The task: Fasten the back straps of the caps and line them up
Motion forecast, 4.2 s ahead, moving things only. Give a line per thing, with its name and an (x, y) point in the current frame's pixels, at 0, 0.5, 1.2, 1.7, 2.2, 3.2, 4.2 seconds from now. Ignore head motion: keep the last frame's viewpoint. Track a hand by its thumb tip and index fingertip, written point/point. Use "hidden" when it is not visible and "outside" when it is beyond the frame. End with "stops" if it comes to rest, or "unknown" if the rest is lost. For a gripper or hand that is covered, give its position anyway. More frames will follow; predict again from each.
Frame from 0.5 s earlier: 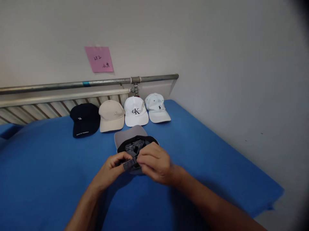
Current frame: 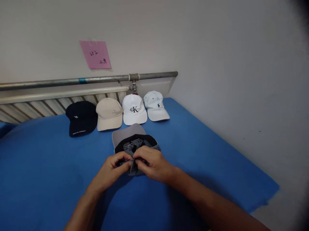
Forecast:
gray baseball cap: (135, 147) (135, 147) (134, 146) (135, 147) (134, 147) (133, 150) (144, 178)
left hand: (132, 162)/(133, 163) (133, 164)/(133, 168) (130, 160)/(127, 165) (131, 163)/(129, 168) (130, 162)/(128, 167) (123, 161)/(123, 162) (113, 149)/(120, 138)
right hand: (138, 160)/(133, 162) (139, 162)/(137, 163) (137, 161)/(133, 163) (138, 165)/(138, 167) (136, 165)/(133, 165) (142, 150)/(140, 152) (162, 171)/(159, 174)

